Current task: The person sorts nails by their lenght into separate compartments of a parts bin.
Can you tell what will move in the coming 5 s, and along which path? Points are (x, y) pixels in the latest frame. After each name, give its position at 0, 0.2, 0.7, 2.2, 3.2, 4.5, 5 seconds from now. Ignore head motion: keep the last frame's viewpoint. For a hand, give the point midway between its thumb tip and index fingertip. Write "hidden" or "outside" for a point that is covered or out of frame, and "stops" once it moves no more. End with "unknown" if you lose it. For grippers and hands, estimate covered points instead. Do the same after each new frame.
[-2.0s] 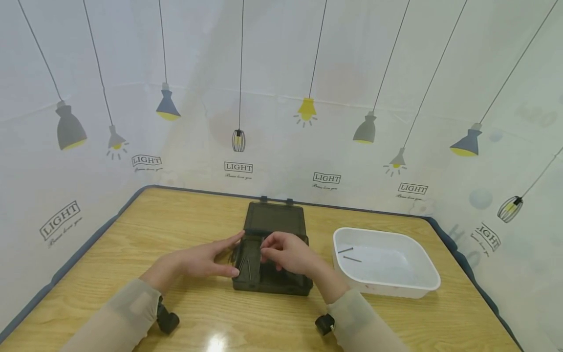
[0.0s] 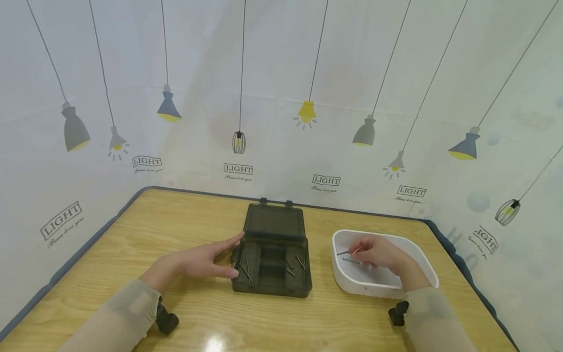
long metal nail: (351, 260) (351, 260) (349, 260) (350, 261) (345, 234) (279, 237) (263, 242)
right hand: (348, 252) (347, 256) (347, 259) (350, 258) (344, 237) (280, 239) (265, 244)

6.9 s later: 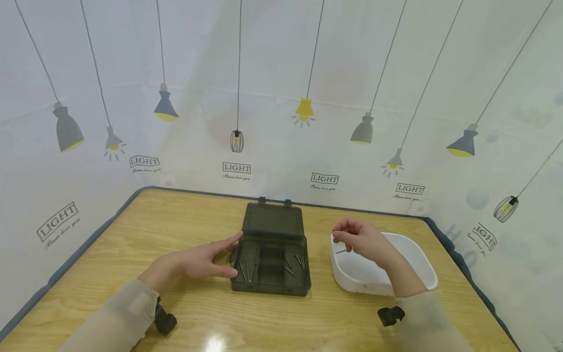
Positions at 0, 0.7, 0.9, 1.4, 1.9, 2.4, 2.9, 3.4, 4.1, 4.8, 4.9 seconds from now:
long metal nail: (342, 250) (342, 250) (342, 250) (345, 254) (345, 260) (345, 260) (345, 254) (345, 249) (349, 237) (321, 236) (313, 236)
right hand: (331, 231) (346, 244) (345, 248) (345, 253) (347, 257) (348, 257) (349, 254) (349, 250) (348, 241) (320, 237) (313, 238)

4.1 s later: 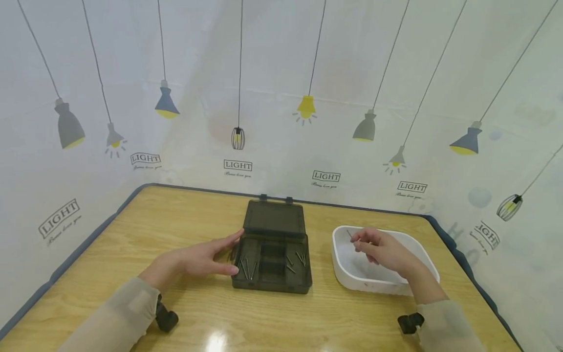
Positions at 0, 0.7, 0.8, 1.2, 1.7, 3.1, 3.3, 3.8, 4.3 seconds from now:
long metal nail: (350, 236) (322, 234) (315, 234) (287, 239) (262, 244) (248, 257) stops
right hand: (350, 240) (322, 236) (314, 236) (288, 238) (265, 236) (269, 225) (284, 215) (299, 213) (301, 218)

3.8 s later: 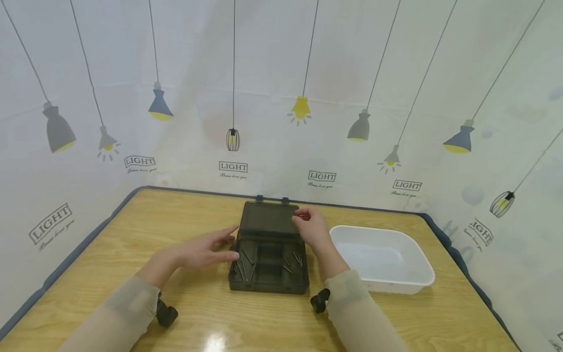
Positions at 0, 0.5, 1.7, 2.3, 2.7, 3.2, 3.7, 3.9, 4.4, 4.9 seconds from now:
left hand: (241, 235) (245, 216) (245, 220) (243, 218) (241, 215) (239, 209) (239, 206) (239, 207) (237, 222) (234, 236)
right hand: (295, 213) (298, 218) (300, 225) (299, 222) (299, 220) (300, 219) (301, 213) (303, 214) (304, 226) (305, 240)

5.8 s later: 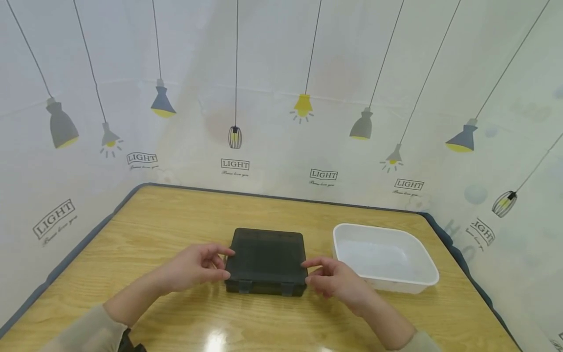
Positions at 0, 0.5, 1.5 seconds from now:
left hand: (236, 260) (237, 262) (251, 264)
right hand: (302, 268) (299, 270) (286, 264)

